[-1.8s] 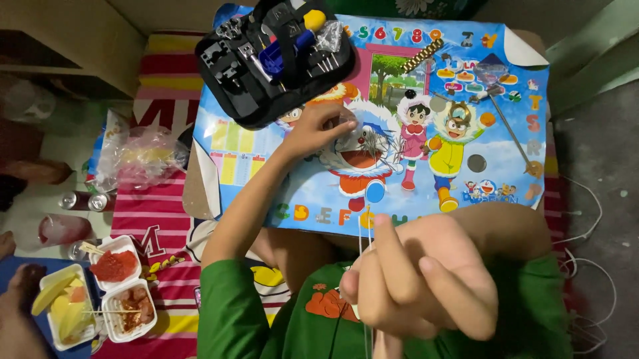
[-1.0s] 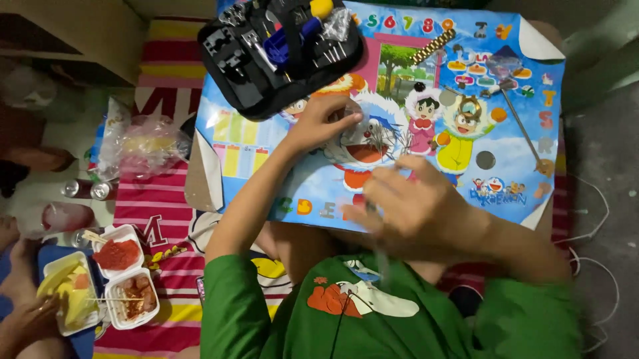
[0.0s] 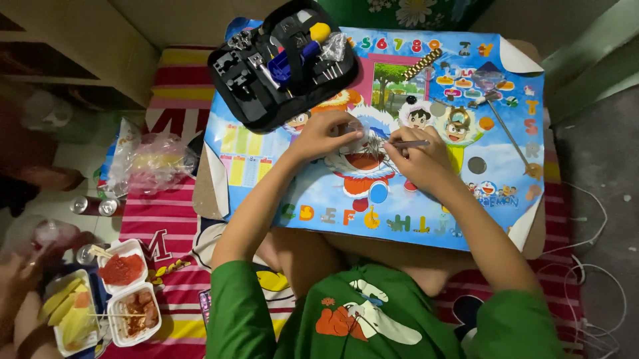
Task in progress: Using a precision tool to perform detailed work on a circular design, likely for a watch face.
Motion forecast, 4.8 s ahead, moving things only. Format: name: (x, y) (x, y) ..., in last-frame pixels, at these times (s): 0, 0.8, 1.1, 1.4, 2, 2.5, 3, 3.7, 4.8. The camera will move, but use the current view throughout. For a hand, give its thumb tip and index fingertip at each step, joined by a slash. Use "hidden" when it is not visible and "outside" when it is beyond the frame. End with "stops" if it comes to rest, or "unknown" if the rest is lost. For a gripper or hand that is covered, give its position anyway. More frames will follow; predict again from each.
metal tweezers: (405, 145) (417, 134) (418, 132) (421, 128) (447, 124) (441, 132) (419, 131) (418, 134) (443, 123)
small clear plastic container: (350, 130) (342, 104) (350, 123) (357, 136) (368, 152) (372, 150) (358, 125) (359, 130) (369, 140)
left hand: (360, 136)/(358, 131) (353, 108)/(350, 109) (361, 130)/(356, 127) (369, 146)/(361, 137) (378, 163)/(372, 152) (379, 161)/(376, 150) (367, 133)/(363, 121) (370, 135)/(365, 125) (374, 146)/(371, 135)
right hand: (386, 143)/(392, 144) (396, 139)/(403, 140) (397, 137)/(403, 139) (400, 134)/(406, 136) (418, 122)/(417, 133) (413, 132)/(411, 138) (399, 132)/(404, 132) (399, 137)/(401, 135) (418, 120)/(414, 128)

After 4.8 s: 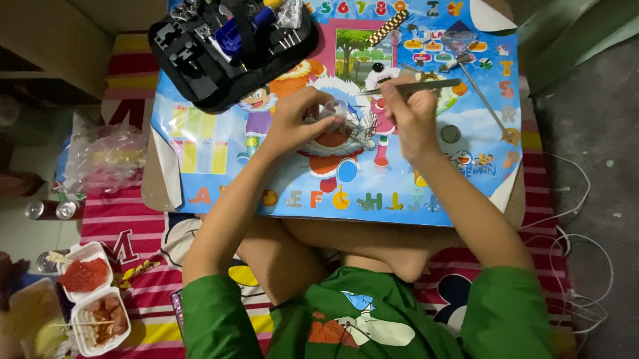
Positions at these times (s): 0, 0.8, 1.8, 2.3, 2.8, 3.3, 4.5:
metal tweezers: (409, 87) (390, 93) (412, 90) (395, 103) (386, 107) (413, 98) (391, 100)
small clear plastic container: (332, 112) (333, 111) (334, 118) (330, 119) (329, 118) (332, 115) (319, 107)
right hand: (382, 86)/(380, 95) (372, 100)/(374, 100) (385, 87)/(381, 98) (365, 104)/(364, 111) (359, 108)/(359, 115) (388, 90)/(383, 99) (368, 106)/(371, 110)

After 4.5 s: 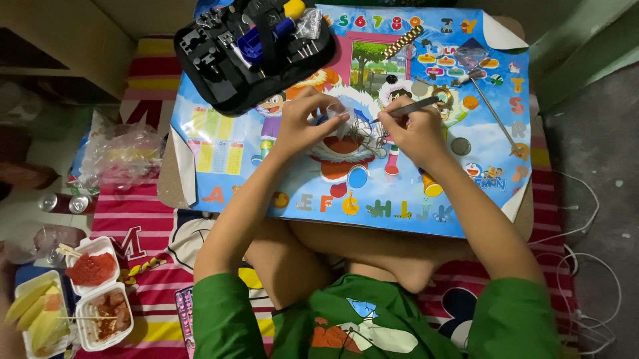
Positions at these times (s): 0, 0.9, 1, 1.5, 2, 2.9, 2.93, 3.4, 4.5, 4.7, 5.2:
metal tweezers: (404, 110) (406, 103) (406, 103) (400, 109) (401, 110) (428, 113) (429, 113) (423, 114) (413, 115) stops
small clear plastic container: (334, 113) (334, 112) (334, 112) (333, 112) (334, 112) (335, 114) (336, 114) (335, 116) (333, 112) (334, 115) (339, 126)
left hand: (345, 120)/(341, 110) (344, 117)/(339, 109) (344, 118)/(340, 109) (343, 117)/(338, 109) (344, 119)/(339, 110) (346, 119)/(339, 111) (346, 119)/(339, 111) (347, 120)/(339, 113) (344, 117)/(340, 111) (345, 119)/(340, 113) (350, 131)/(344, 124)
right hand: (381, 115)/(384, 119) (393, 106)/(399, 118) (390, 109)/(400, 121) (386, 113)/(400, 125) (385, 113)/(399, 124) (402, 119)/(411, 123) (402, 121)/(411, 123) (401, 123)/(408, 121) (397, 125)/(403, 126) (396, 124)/(402, 128) (379, 122)/(377, 127)

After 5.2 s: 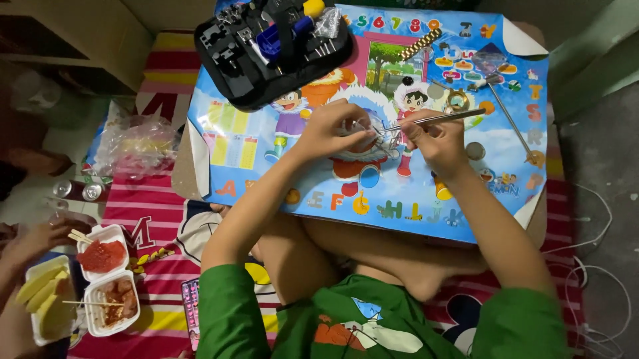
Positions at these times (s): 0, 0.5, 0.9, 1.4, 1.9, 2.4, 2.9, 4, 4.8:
metal tweezers: (435, 120) (440, 116) (439, 117) (425, 121) (452, 107) (411, 127) (407, 130) (393, 141) (406, 132)
right hand: (400, 125)/(397, 130) (408, 114)/(402, 122) (410, 115)/(401, 122) (395, 124)/(391, 130) (420, 109)/(418, 127) (399, 132)/(409, 137) (391, 129)/(406, 141) (387, 134)/(397, 148) (390, 128)/(405, 142)

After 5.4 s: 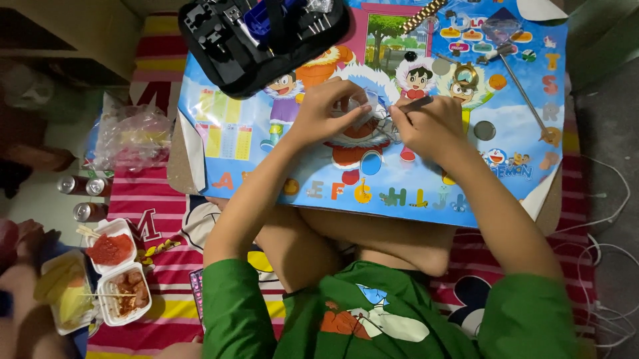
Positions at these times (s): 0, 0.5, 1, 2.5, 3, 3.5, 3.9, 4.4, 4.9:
metal tweezers: (410, 107) (442, 106) (436, 90) (422, 87) (418, 89) (424, 86) (427, 85) (407, 73) (389, 87)
small clear plastic container: (359, 104) (361, 110) (355, 100) (354, 98) (351, 97) (348, 97) (345, 92) stops
left hand: (368, 108)/(364, 102) (369, 117)/(367, 108) (366, 110)/(361, 102) (364, 106)/(360, 100) (362, 105)/(358, 98) (359, 101)/(355, 96) (356, 97)/(354, 90) stops
right hand: (397, 105)/(408, 124) (415, 97)/(401, 119) (402, 83)/(412, 103) (394, 84)/(406, 100) (391, 84)/(404, 101) (399, 82)/(403, 93) (395, 82)/(399, 97) (378, 68)/(399, 97) (374, 77)/(389, 99)

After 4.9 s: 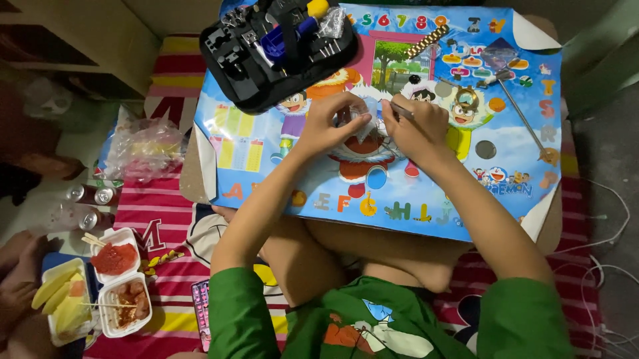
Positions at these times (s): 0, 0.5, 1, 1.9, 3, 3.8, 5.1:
metal tweezers: (398, 109) (402, 114) (416, 111) (425, 110) (431, 115) (430, 113) (462, 116)
right hand: (385, 99)/(398, 119) (390, 98)/(399, 120) (399, 99)/(411, 125) (407, 99)/(412, 126) (409, 100)/(411, 126) (404, 104)/(417, 129) (450, 121)/(468, 135)

